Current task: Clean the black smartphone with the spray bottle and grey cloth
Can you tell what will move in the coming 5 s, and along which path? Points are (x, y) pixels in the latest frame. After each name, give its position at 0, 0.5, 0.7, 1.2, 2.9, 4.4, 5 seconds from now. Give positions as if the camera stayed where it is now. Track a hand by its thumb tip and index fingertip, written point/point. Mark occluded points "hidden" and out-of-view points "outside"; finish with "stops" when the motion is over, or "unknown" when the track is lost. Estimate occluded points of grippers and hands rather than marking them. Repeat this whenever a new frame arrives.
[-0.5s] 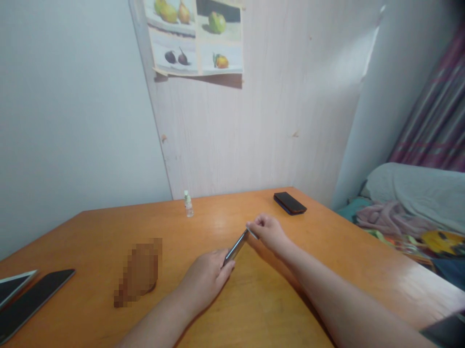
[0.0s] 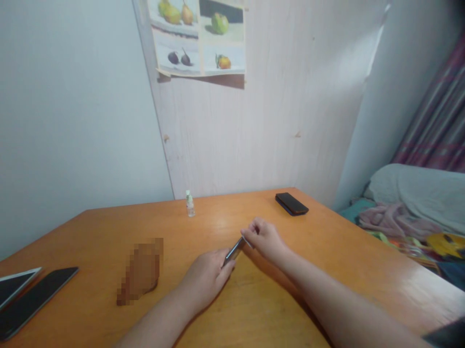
black smartphone with white sticker: (235, 248) (233, 250) (233, 252) (234, 248) (226, 227) (233, 237) (234, 241)
small grey cloth: (246, 239) (245, 239) (244, 239) (243, 239) (239, 231) (234, 239) (249, 221)
left hand: (233, 263)/(234, 268) (234, 262)/(236, 265) (234, 262)/(236, 266) (233, 262)/(234, 266) (219, 237)/(219, 238) (224, 243)/(226, 250) (227, 246)/(228, 253)
right hand: (246, 228)/(253, 235) (234, 243)/(241, 248) (238, 239)/(245, 244) (241, 232)/(249, 239) (242, 224)/(245, 233) (240, 229)/(244, 221) (249, 219)/(246, 227)

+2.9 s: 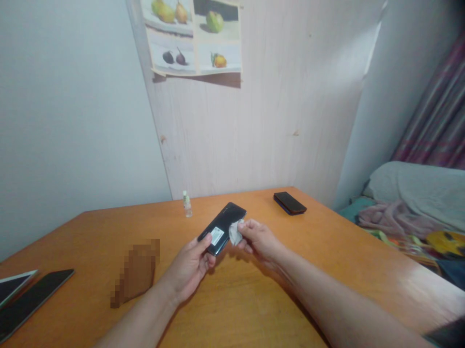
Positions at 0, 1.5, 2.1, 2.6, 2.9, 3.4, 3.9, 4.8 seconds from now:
black smartphone with white sticker: (222, 228) (228, 238) (230, 242) (229, 241) (229, 241) (230, 243) (231, 248) (226, 239)
small grey cloth: (235, 232) (231, 240) (245, 222) (234, 241) (240, 228) (232, 244) (242, 223) (237, 240)
left hand: (215, 238)/(215, 240) (220, 244)/(222, 251) (223, 247)/(224, 255) (220, 247)/(222, 254) (220, 247)/(222, 256) (224, 250)/(226, 255) (226, 254)/(228, 258) (214, 242)/(216, 253)
right hand: (238, 225)/(241, 234) (236, 230)/(241, 222) (245, 219)/(243, 228) (237, 232)/(241, 227) (242, 224)/(243, 227) (236, 234)/(240, 224) (244, 221)/(243, 231) (240, 231)/(237, 220)

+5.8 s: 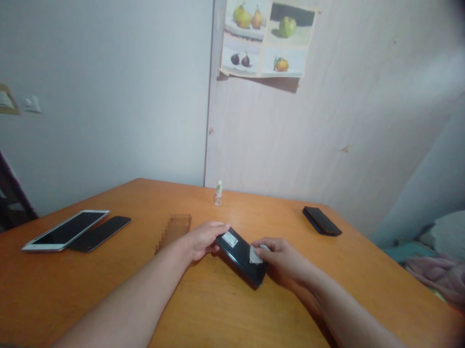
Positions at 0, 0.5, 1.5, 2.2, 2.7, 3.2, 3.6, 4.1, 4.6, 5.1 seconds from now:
black smartphone with white sticker: (241, 255) (239, 248) (238, 263) (235, 265) (235, 265) (235, 265) (235, 265) (233, 259) stops
small grey cloth: (256, 254) (250, 258) (255, 245) (250, 241) (250, 238) (255, 243) (259, 242) (232, 260) (239, 249) (252, 247)
left hand: (234, 226)/(230, 237) (239, 228)/(238, 229) (244, 251)/(249, 253) (247, 235)/(243, 238) (249, 232)/(244, 234) (251, 245)/(254, 248) (244, 247)/(242, 244) (234, 290)/(230, 261) (237, 282)/(231, 254) (238, 282)/(232, 253)
right hand: (255, 252)/(251, 253) (251, 251)/(254, 256) (261, 240)/(260, 243) (259, 246)/(258, 240) (258, 240)/(258, 242) (260, 241)/(261, 243) (261, 240)/(263, 241) (241, 282)/(228, 265) (244, 267)/(238, 253) (252, 249)/(250, 240)

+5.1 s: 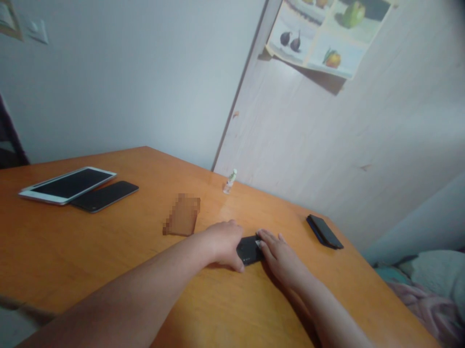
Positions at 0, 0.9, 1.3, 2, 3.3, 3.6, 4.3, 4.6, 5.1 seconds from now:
black smartphone with white sticker: (251, 249) (256, 247) (260, 247) (268, 240) (265, 240) (273, 238) (268, 240) stops
small grey cloth: (259, 243) (271, 245) (271, 247) (252, 247) (258, 232) (252, 237) (265, 239) (273, 241) (275, 243)
left hand: (245, 274)/(239, 244) (243, 271)/(237, 245) (242, 268)/(237, 246) (243, 260)/(239, 247) (246, 262)/(246, 236) (243, 257)/(248, 229) (246, 263)/(246, 240) (247, 265)/(244, 246) (246, 263)/(243, 247)
right hand: (260, 244)/(257, 234) (271, 267)/(265, 246) (273, 272)/(264, 249) (256, 271)/(249, 249) (260, 249)/(252, 235) (252, 257)/(243, 238) (265, 262)/(259, 243) (273, 260)/(266, 245) (274, 267)/(269, 246)

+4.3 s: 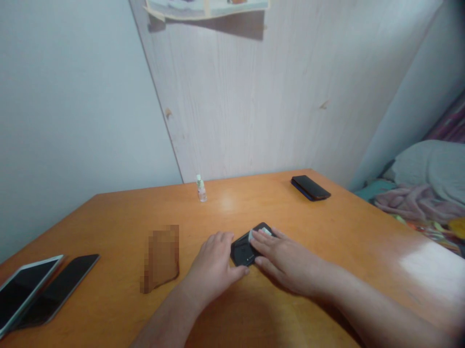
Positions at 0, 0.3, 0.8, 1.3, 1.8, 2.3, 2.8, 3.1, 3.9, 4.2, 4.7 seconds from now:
small grey cloth: (253, 237) (262, 234) (264, 233) (250, 250) (248, 239) (244, 235) (252, 227) (243, 248) (272, 235) (260, 249) (244, 259)
right hand: (259, 263)/(249, 243) (266, 256)/(257, 240) (270, 260)/(261, 239) (262, 277)/(248, 253) (258, 263)/(244, 245) (255, 254)/(243, 239) (259, 246)/(250, 231) (256, 274)/(241, 250) (276, 235)/(272, 236) (265, 247)/(264, 250) (255, 268)/(247, 271)

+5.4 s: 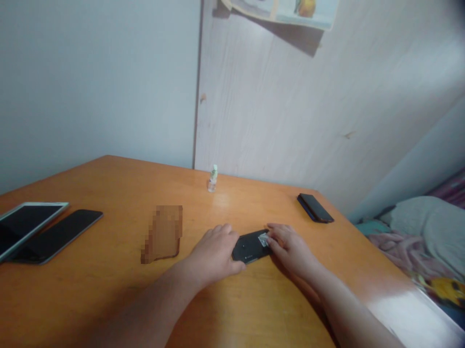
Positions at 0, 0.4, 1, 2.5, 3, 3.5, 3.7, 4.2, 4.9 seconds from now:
black smartphone with white sticker: (254, 246) (252, 252) (242, 259) (243, 253) (246, 238) stops
small grey cloth: (268, 238) (266, 244) (251, 243) hidden (259, 231) (256, 224) (253, 225) hidden hidden
left hand: (242, 266)/(237, 250) (231, 250)/(233, 237) (236, 244)/(242, 233) (243, 274)/(238, 249) (232, 235)/(233, 223) (237, 256)/(232, 228) (235, 259)/(233, 228) (235, 258)/(232, 218) (237, 260)/(233, 224)
right hand: (269, 241)/(267, 243) (269, 246)/(271, 251) (255, 248)/(254, 250) unknown

